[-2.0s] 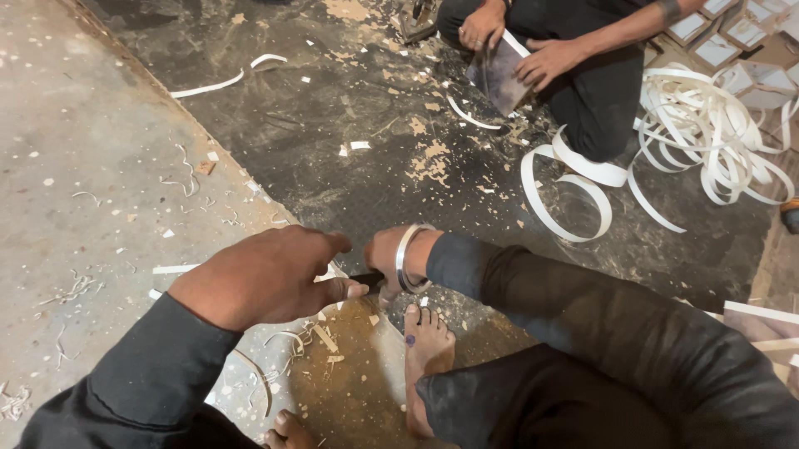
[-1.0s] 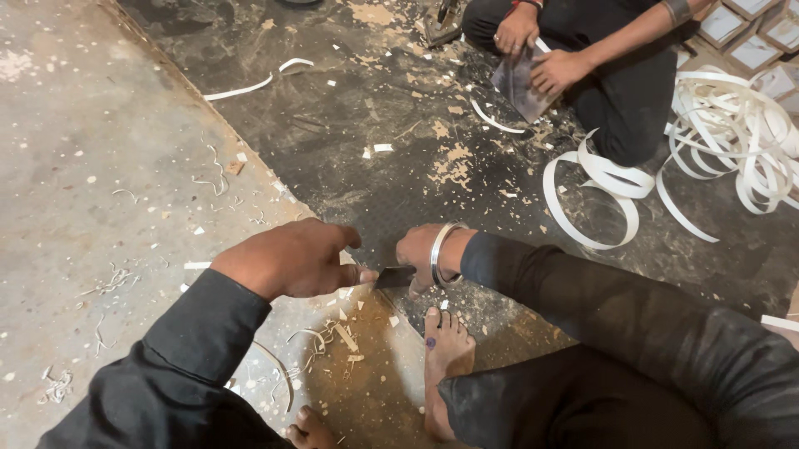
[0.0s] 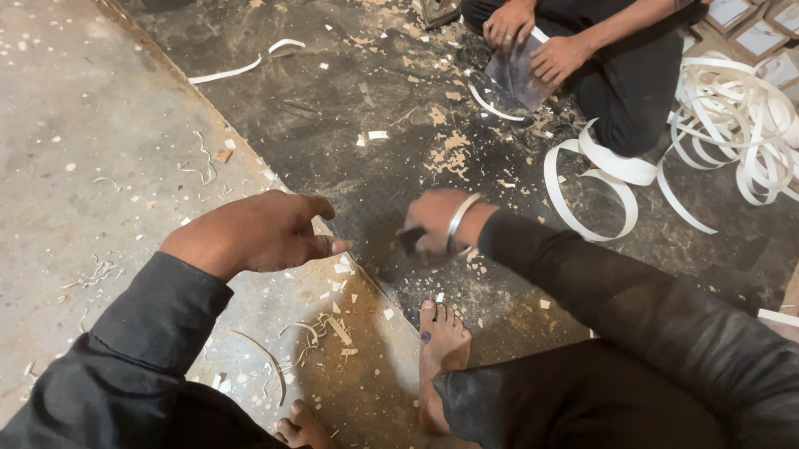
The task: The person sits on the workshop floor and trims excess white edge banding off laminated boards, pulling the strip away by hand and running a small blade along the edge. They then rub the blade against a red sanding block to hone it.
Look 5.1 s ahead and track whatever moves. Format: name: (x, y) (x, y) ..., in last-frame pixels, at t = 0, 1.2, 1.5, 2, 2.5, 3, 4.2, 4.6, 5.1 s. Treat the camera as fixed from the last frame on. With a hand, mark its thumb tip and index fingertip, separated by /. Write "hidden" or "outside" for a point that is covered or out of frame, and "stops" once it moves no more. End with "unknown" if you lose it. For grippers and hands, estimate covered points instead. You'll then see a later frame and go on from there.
flat steel blade: (409, 239) (431, 231) (414, 298) (391, 302) (387, 300) (385, 322) (389, 302) (365, 279) (370, 319)
left hand: (351, 248)/(326, 216) (379, 279)/(376, 240) (381, 257)/(361, 289) (389, 320)/(395, 333) (384, 304)/(393, 322) (371, 292)/(389, 318) (375, 273)/(370, 277) (356, 260)/(351, 272) (358, 290)/(367, 311)
right hand: (427, 250)/(419, 239) (437, 224)/(442, 235) (417, 270)/(417, 262) (388, 281)/(391, 271) (387, 283)/(387, 274) (378, 283)/(374, 277) (373, 256)/(374, 266) (350, 249)/(352, 252) (360, 277)/(356, 268)

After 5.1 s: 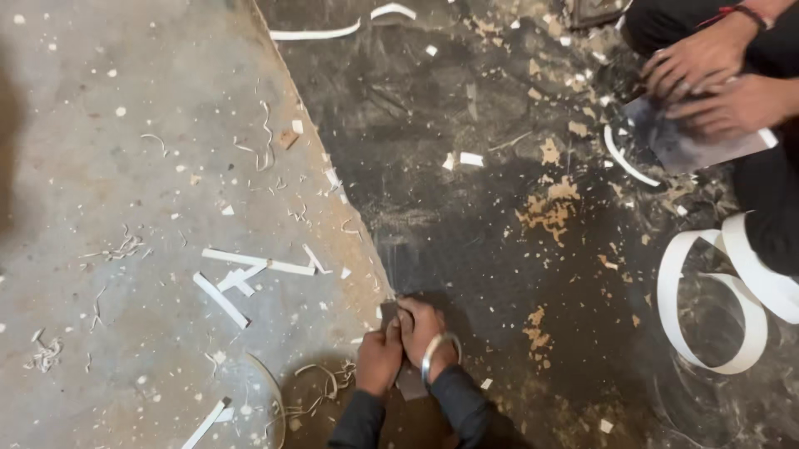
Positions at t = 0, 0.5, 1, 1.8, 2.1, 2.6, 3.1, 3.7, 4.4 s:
flat steel blade: (403, 355) (415, 346) (417, 335) (392, 312) (386, 326) (391, 341) (379, 328) (372, 344) (367, 363)
short white edge banding strip: (258, 261) (258, 261) (258, 261) (258, 261) (258, 261) (279, 284) (268, 321) (311, 327) (305, 349)
left hand: (398, 318)/(401, 339) (413, 355)/(421, 359) (393, 336)/(412, 349) (229, 311)/(220, 296) (301, 282)/(288, 248) (273, 297)/(271, 285) (265, 335)/(264, 323) (305, 345)/(306, 326) (370, 344)/(383, 339)
right hand: (406, 306)/(403, 292) (427, 358)/(424, 329) (410, 339)/(416, 302) (383, 329)/(382, 290) (372, 330)/(375, 286) (385, 365)/(386, 318) (373, 351)/(377, 301) (368, 367)/(376, 312) (373, 382)/(381, 323)

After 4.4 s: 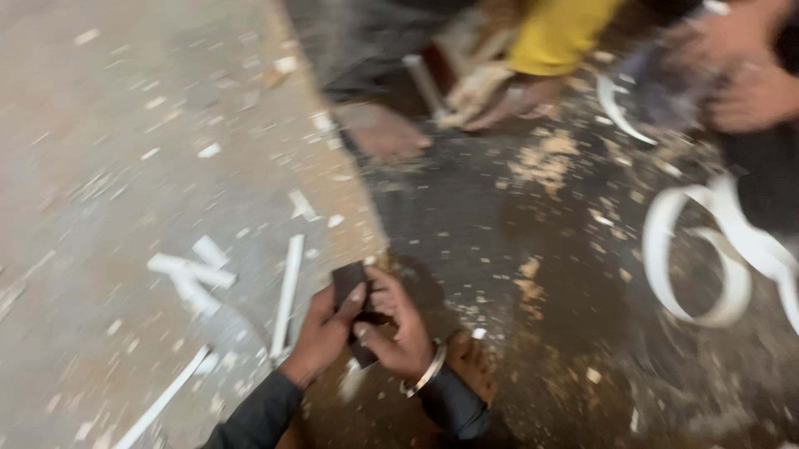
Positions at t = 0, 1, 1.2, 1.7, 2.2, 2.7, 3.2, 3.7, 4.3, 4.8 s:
flat steel blade: (356, 309) (693, 411) outside outside hidden hidden hidden hidden hidden hidden
left hand: (358, 291)/(372, 288) (769, 385)/(738, 391) outside outside unknown
right hand: (362, 326)/(370, 268) (659, 436)/(677, 373) outside unknown

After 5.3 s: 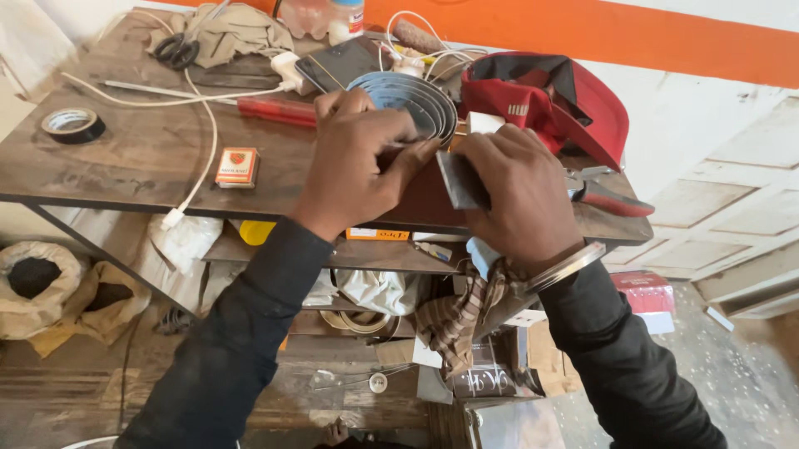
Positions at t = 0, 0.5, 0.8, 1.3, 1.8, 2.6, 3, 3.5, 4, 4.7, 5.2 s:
flat steel blade: (462, 181) (453, 188) (435, 220) (456, 160) (452, 151) (469, 153) (493, 196) (466, 264) (468, 299) outside outside
red sandpaper piece: hidden hidden hidden hidden hidden (448, 216) (447, 233) (430, 247) (444, 263) outside outside
red sandpaper roll with blue backing: (403, 125) (404, 126) (403, 125) (405, 123) (399, 122) (395, 124) (399, 121) (405, 118) (411, 117) (399, 197) hidden
left hand: (435, 147)/(403, 152) (438, 135)/(404, 155) (437, 140)/(406, 154) (431, 134)/(404, 152) (430, 129)/(400, 159) (426, 130)/(401, 161) (432, 129)/(405, 160) (436, 128)/(407, 160) (436, 118)/(409, 147) (577, 420)/(567, 347) outside
right hand: (469, 197)/(461, 152) (452, 197)/(447, 151) (436, 186)/(447, 178) (457, 171)/(456, 153) (453, 170)/(449, 140) (456, 157)/(467, 166) (450, 187)/(448, 178) (463, 220)/(465, 211) (474, 271)/(477, 264) outside outside

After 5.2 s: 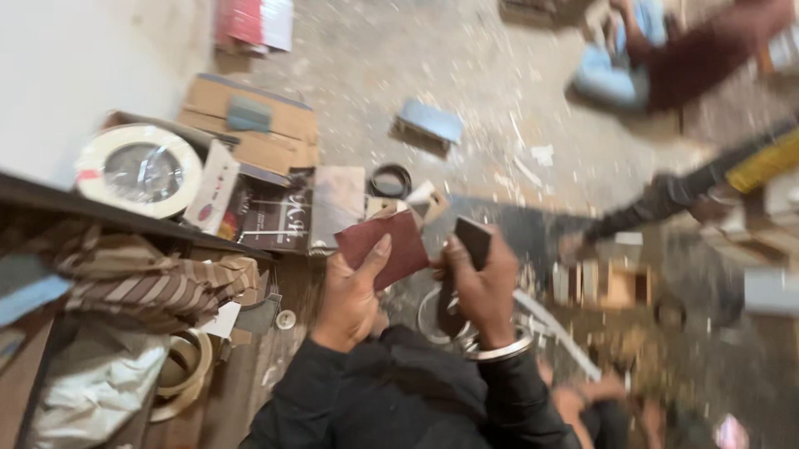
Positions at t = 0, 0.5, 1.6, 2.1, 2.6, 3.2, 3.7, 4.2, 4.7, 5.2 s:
flat steel blade: (462, 274) (484, 333) (653, 145) (631, 116) (575, 173) (565, 176) (560, 165) (571, 156) (566, 154) (561, 158)
red sandpaper piece: (382, 247) (446, 254) (612, 117) (624, 102) (574, 162) (565, 163) (556, 155) (556, 159) (559, 152) (560, 151)
left hand: (382, 241)/(387, 219) (453, 245)/(461, 235) (619, 109)/(622, 115) (630, 100)/(628, 109) (581, 160)/(579, 168) (570, 161)/(572, 167) (558, 154)/(561, 159) (562, 156)/(562, 164) (563, 149)/(567, 157) (564, 143)/(566, 156)
right hand: (452, 238)/(456, 233) (470, 328)/(479, 316) (644, 150)/(668, 116) (619, 125)/(651, 112) (565, 179)/(588, 173) (556, 182)/(576, 173) (552, 171)/(570, 165) (562, 156)/(585, 156) (555, 153)/(579, 156) (552, 156)/(569, 159)

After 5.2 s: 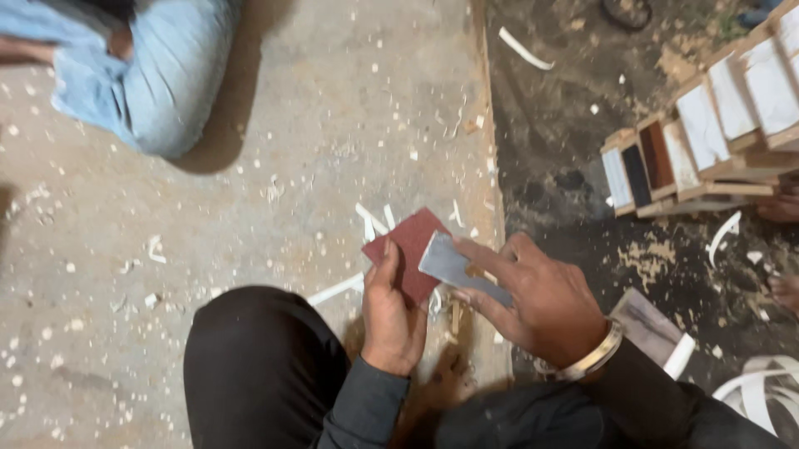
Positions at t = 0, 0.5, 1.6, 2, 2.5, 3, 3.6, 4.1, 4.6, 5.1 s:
flat steel blade: (464, 269) (448, 294) (451, 275) (472, 255) (472, 254) (450, 276) (481, 251) (462, 263) (439, 298) (440, 307)
red sandpaper piece: (408, 253) (420, 258) (412, 264) (411, 261) (416, 262) (421, 263) (423, 263) (422, 267) (421, 263) (420, 260)
left hand: (386, 245)/(417, 231) (393, 253)/(423, 241) (375, 260)/(409, 245) (373, 261)/(409, 236) (378, 261)/(414, 239) (382, 260)/(415, 245) (386, 257)/(422, 234) (385, 263)/(417, 248) stops
right hand: (464, 301)/(457, 240) (457, 314)/(451, 259) (478, 307)/(460, 267) (456, 287)/(460, 234) (468, 287)/(470, 235) (479, 314)/(464, 271) (469, 277)/(473, 231) (485, 301)/(505, 282) (451, 314)/(439, 260) (481, 278)/(478, 228)

